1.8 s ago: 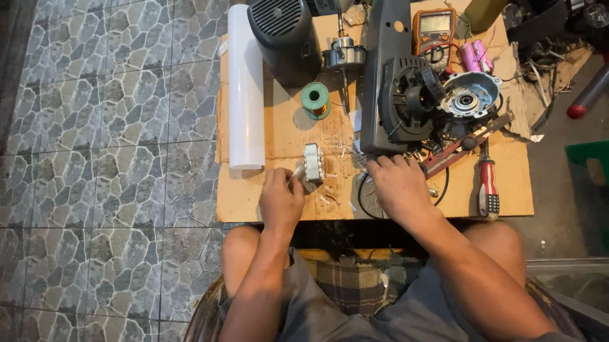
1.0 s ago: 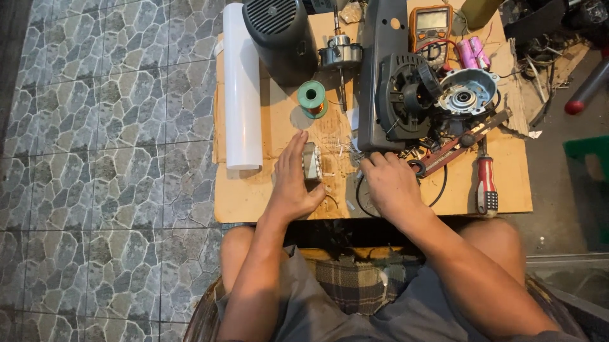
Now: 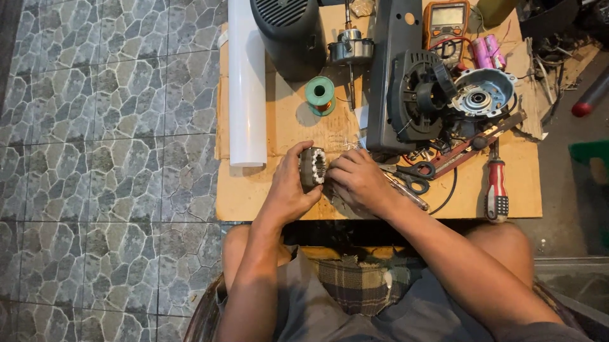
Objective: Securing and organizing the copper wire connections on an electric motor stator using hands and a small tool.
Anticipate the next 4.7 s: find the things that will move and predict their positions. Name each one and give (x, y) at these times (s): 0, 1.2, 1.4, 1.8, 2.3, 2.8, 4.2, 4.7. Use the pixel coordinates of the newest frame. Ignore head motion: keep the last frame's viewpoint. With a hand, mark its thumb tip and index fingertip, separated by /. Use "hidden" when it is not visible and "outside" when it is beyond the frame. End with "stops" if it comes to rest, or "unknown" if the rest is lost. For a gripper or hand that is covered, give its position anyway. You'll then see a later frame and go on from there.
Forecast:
green spool of copper wire: (321, 96) (321, 96) (323, 100) (324, 107) (312, 109) (316, 99) (322, 93) (322, 93)
left hand: (320, 192)/(310, 143) (324, 178)/(305, 140) stops
right hand: (331, 180)/(334, 178) (342, 179)/(343, 179) (343, 179)/(340, 176) (347, 175)/(341, 168) (314, 125)/(299, 101) (316, 117)/(322, 89) (340, 178)/(339, 176) (346, 170)/(344, 165)

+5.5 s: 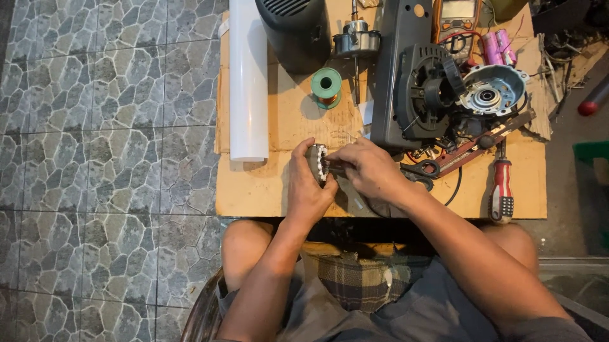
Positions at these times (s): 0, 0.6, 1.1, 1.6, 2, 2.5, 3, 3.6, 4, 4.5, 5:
left hand: (328, 178)/(311, 138) (330, 178)/(320, 131) (350, 205)/(338, 182) (339, 199)/(332, 176) (337, 201)/(331, 176) (338, 201)/(330, 175) (340, 202)/(332, 177) (308, 165)/(316, 157) (316, 168)/(319, 165) (317, 170)/(323, 166) (313, 165)/(322, 162)
right hand: (344, 168)/(330, 160) (349, 169)/(342, 167) (353, 170)/(347, 164) (349, 168)/(345, 163) (342, 167)/(335, 158) (336, 168)/(332, 155) (333, 165)/(336, 153) (334, 167)/(336, 154) (335, 168)/(336, 155) (338, 173)/(333, 157) (346, 165)/(346, 161)

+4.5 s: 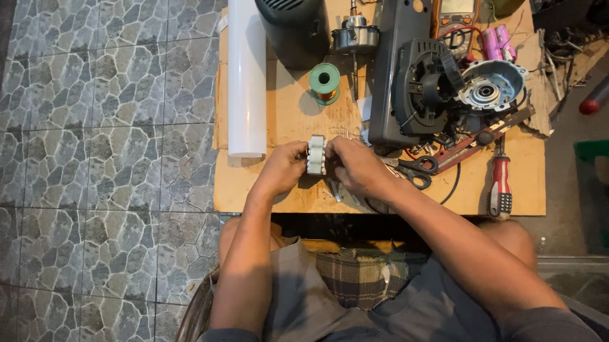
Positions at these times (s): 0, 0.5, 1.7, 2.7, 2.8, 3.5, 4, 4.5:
small white insulation strip: hidden hidden hidden hidden hidden (297, 150) (324, 148) (340, 161)
left hand: (315, 166)/(321, 162) (311, 161)/(320, 158) (304, 163)/(313, 155) (300, 165)/(306, 166) (301, 165)/(307, 165) (296, 158)/(292, 155) (314, 154)/(322, 148) (297, 155)/(298, 146)
right hand: (337, 169)/(331, 153) (344, 161)/(344, 157) (332, 171)/(332, 167) (337, 173)/(334, 172) (338, 169)/(336, 171) (355, 154)/(343, 161) (330, 162)/(324, 151) (348, 159)/(344, 156)

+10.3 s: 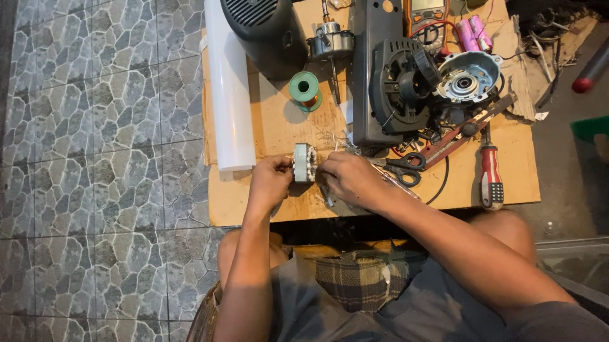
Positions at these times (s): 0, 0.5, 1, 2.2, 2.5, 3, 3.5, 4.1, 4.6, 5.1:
thin silver metal tool: (397, 183) (397, 183) (397, 183) hidden hidden hidden hidden hidden hidden (365, 167)
left hand: (294, 169)/(296, 167) (295, 168)/(298, 166) (292, 169)/(296, 165) (296, 171)/(298, 166) (302, 172)/(296, 163) (303, 170)/(297, 162) (302, 168)/(300, 167) (295, 162)/(300, 151) (293, 169)/(306, 152) (300, 170)/(312, 155)
right hand: (327, 176)/(326, 175) (328, 180)/(328, 179) (328, 178)/(330, 177) (320, 185)/(315, 135) (323, 185)/(317, 138) (321, 187)/(315, 139) (316, 186)/(307, 139) (308, 187)/(302, 140) (305, 196)/(295, 152) (385, 181)/(389, 179)

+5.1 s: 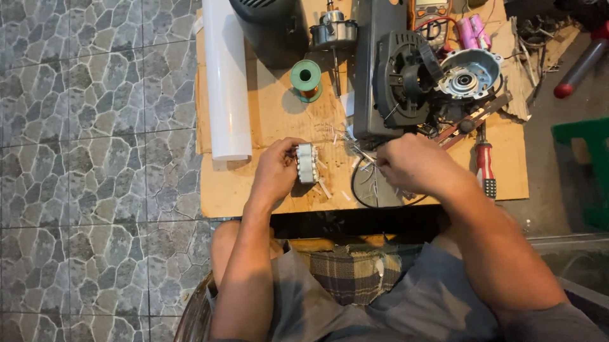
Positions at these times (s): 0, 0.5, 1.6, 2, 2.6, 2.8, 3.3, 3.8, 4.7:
thin silver metal tool: (367, 158) (352, 141) (329, 168) (329, 167) (327, 159) stops
left hand: (298, 160)/(311, 145) (291, 166)/(307, 147) (297, 161)/(306, 147) (293, 161)/(298, 148) (293, 160)/(297, 152) (292, 161)/(297, 152) (293, 164)/(301, 153) stops
right hand: (384, 173)/(387, 172) (367, 176)/(360, 161) (353, 176)/(324, 157) (347, 171)/(342, 167) (342, 163)/(338, 161) (343, 163)/(338, 161) (341, 163)/(338, 162) (338, 165)/(336, 163) (324, 160)/(317, 147)

